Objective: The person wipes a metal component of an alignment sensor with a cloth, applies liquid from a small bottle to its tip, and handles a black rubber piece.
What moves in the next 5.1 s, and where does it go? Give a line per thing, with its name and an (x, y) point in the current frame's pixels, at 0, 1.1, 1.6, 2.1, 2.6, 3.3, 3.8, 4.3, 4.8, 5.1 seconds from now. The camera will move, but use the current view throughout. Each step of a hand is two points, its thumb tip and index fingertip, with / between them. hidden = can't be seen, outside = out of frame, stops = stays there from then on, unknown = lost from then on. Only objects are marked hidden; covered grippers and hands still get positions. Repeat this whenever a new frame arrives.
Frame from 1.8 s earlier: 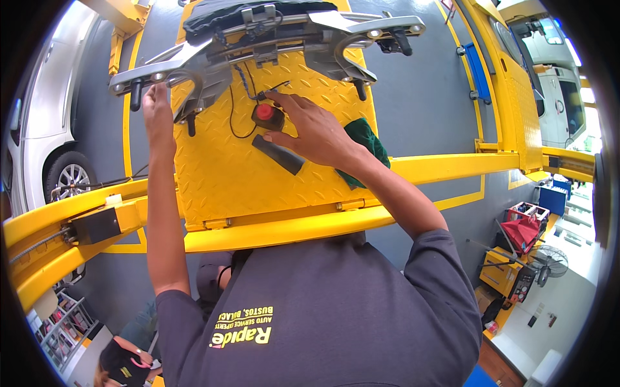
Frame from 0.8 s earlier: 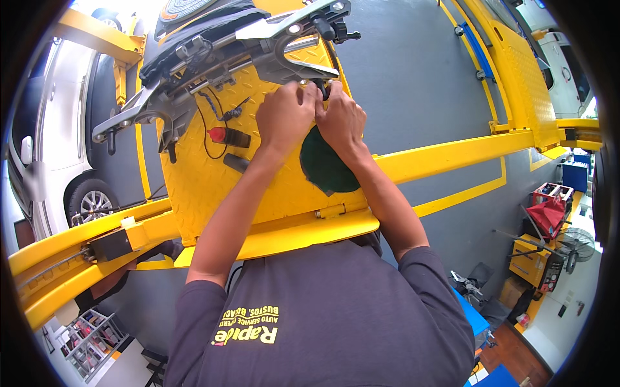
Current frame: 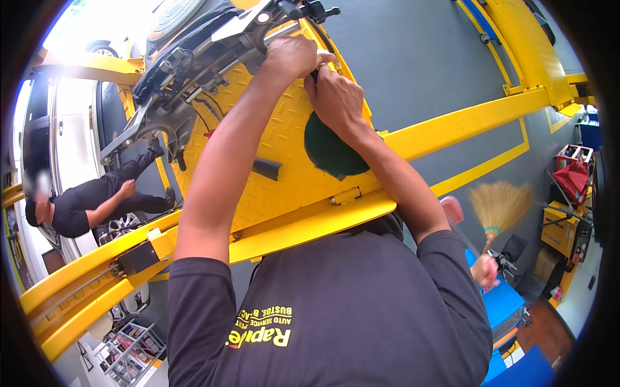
metal clamp pin with black handle: (318, 71) (322, 84) (304, 119) (284, 125) (293, 130) (297, 150) (275, 132) (261, 133) (270, 136) (270, 136)
green cloth: (334, 150) (334, 150) (334, 150) (337, 152) (302, 127) (302, 144) (310, 131) (301, 156) stops
left hand: (335, 57)/(302, 62) (334, 47)/(309, 51) (305, 122)/(312, 109) (297, 128)/(300, 118) (304, 143)/(294, 132) (302, 155)/(293, 140) (280, 132)/(281, 132) (266, 136)/(265, 128) (278, 138)/(272, 128) (276, 133)/(275, 124)
right hand: (309, 74)/(323, 79) (314, 84)/(330, 90) (310, 136)/(305, 123) (344, 151)/(341, 135) (317, 112)/(306, 99) (307, 119)/(312, 119) (320, 111)/(316, 106) (231, 106)/(234, 70) (230, 101)/(227, 71) (271, 108)/(261, 89)

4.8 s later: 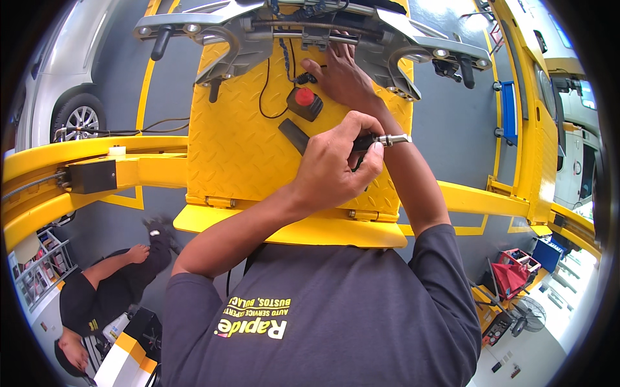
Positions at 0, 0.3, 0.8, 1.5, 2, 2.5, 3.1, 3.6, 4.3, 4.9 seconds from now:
metal clamp pin with black handle: (374, 141) (373, 140) (377, 125) (363, 131) (372, 133) (371, 138) (369, 140) (368, 141) (368, 142) (365, 148)
flat black rectangular sheet: hidden (340, 59) (361, 93) (425, 147) (419, 150) (423, 140) (415, 148) (418, 149) (423, 148) (415, 149)
left hand: (376, 146)/(374, 133) (378, 141)/(377, 131) (371, 121)/(377, 131) (377, 136)/(372, 124) (374, 137)/(376, 138) (373, 143)/(371, 142) (374, 142)/(373, 144) (373, 143)/(372, 144) (373, 146)/(371, 145) (378, 150)/(373, 145)
right hand: (305, 63)/(320, 35) (337, 97)/(340, 74) (352, 124)/(351, 102) (451, 120)/(447, 109) (407, 128)/(411, 123) (403, 122)/(410, 118) (401, 126)/(408, 119) (400, 128)/(408, 121) (407, 124)/(415, 119) (401, 128)/(406, 125)

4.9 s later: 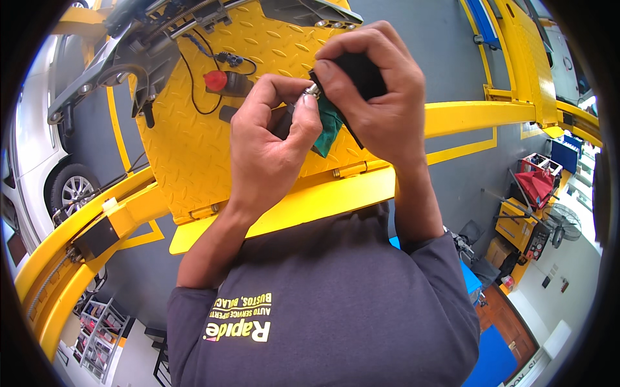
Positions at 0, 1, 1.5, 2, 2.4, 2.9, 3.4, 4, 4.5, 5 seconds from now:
metal clamp pin with black handle: (299, 104) (295, 104) (304, 115) (272, 134) (263, 165) (193, 111) (196, 119) (202, 125) (203, 129) (216, 136)
flat black rectangular sheet: (356, 80) (353, 80) (356, 78) (325, 114) (302, 137) (242, 58) (250, 90) (277, 62) (259, 94) (259, 88)
left hand: (313, 100)/(310, 96) (319, 103)/(308, 92) (329, 111)/(318, 101) (292, 133)/(284, 124) (279, 162)/(273, 152) (207, 100)/(196, 98) (213, 110)/(195, 111) (211, 122)/(195, 115) (220, 124)/(197, 119) (230, 135)/(212, 127)
right hand: (327, 62)/(332, 56) (321, 65)/(327, 54) (324, 63)/(329, 49) (297, 102)/(302, 92) (276, 128)/(279, 118) (204, 62)/(207, 44) (219, 89)/(217, 75) (242, 55)/(248, 37) (224, 87)/(223, 73) (225, 87)/(227, 70)

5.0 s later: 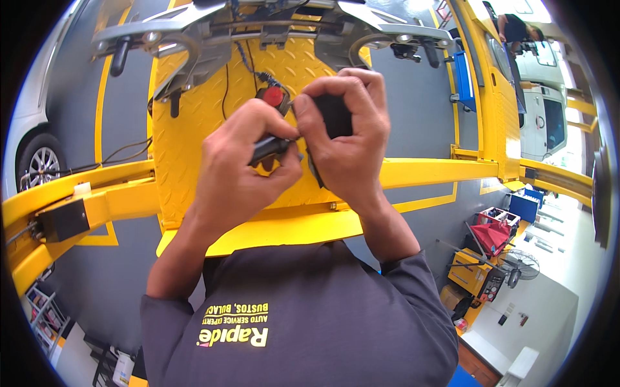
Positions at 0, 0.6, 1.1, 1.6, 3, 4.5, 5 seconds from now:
metal clamp pin with black handle: (277, 145) (270, 140) (275, 142) (257, 126) (266, 136) (316, 173) (324, 182)
flat black rectangular sheet: (331, 118) (333, 122) (336, 121) (340, 125) (340, 132) (362, 174) (373, 189)
left hand: (286, 148)/(281, 135) (288, 142)/(277, 128) (289, 142)/(276, 130) (269, 125)/(258, 113) (277, 122)/(277, 110) (328, 178)/(331, 172) (336, 188)/(339, 179)
right hand: (300, 106)/(312, 94) (305, 107)/(317, 95) (305, 107)/(313, 98) (311, 110)/(325, 99) (310, 106)/(330, 99) (341, 168)/(356, 156) (356, 175)/(369, 169)

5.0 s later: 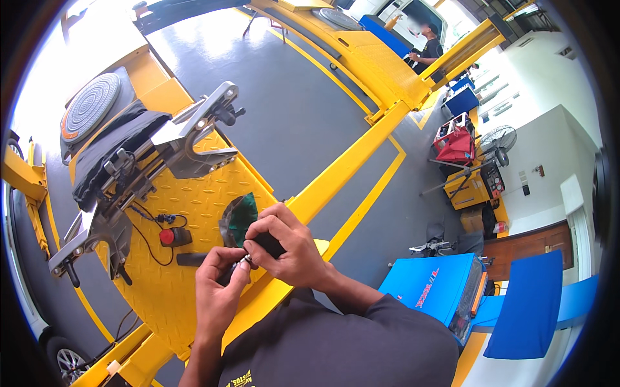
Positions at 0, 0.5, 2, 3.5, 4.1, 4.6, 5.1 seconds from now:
metal clamp pin with black handle: (235, 267) (214, 271) (158, 266) (152, 264) (171, 260) (163, 264) (167, 265)
flat black rectangular sheet: (268, 246) (247, 248) (189, 206) (188, 229) (186, 209) (186, 224) (186, 235)
left hand: (246, 265)/(244, 257) (227, 266)/(224, 259) (164, 257)/(158, 255) (162, 261)/(146, 258) (182, 267)/(170, 268) (177, 261)/(162, 257) (179, 261)/(159, 254)
right hand: (249, 247)/(253, 237) (229, 252)/(232, 240) (164, 210)/(168, 201) (164, 233)/(162, 224) (167, 214)/(166, 205) (164, 226)/(162, 218) (165, 236)/(161, 230)

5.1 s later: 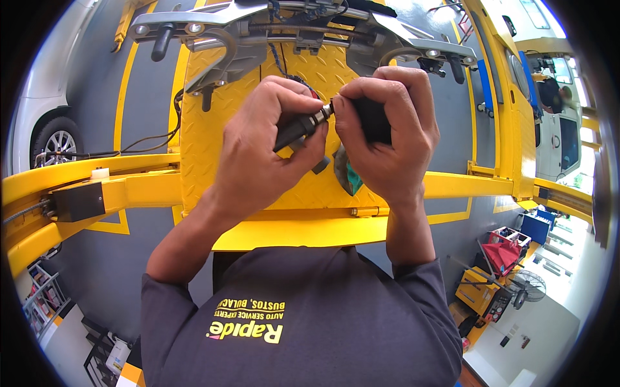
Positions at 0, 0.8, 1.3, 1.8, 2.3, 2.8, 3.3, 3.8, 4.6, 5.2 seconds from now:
metal clamp pin with black handle: (306, 125) (305, 125) (306, 126) (302, 125) (297, 115) (305, 120) (298, 116) (295, 95) (344, 134) (347, 171)
green cloth: (347, 170) (347, 170) (347, 170) (347, 170) (347, 170) (347, 170) (347, 170) (347, 170) (382, 168) (386, 165)
flat black rectangular sheet: (371, 121) (375, 116) (375, 122) (373, 122) (419, 104) (389, 112) (379, 114) (359, 111) (357, 105) (357, 105)
left hand: (322, 133)/(313, 107) (320, 130)/(309, 109) (322, 133)/(310, 109) (321, 130)/(309, 107) (314, 112)/(303, 108) (318, 118)/(312, 115) (318, 116)/(308, 112) (296, 95)/(297, 88) (345, 142)/(350, 128) (352, 177)/(350, 163)
right hand: (339, 99)/(352, 90) (339, 101)/(352, 93) (341, 104)/(353, 97) (340, 104)/(351, 95) (373, 77)/(388, 71) (345, 91)/(356, 84) (332, 96)/(343, 86) (371, 85)/(373, 74) (399, 166)/(391, 161) (373, 172)/(378, 149)

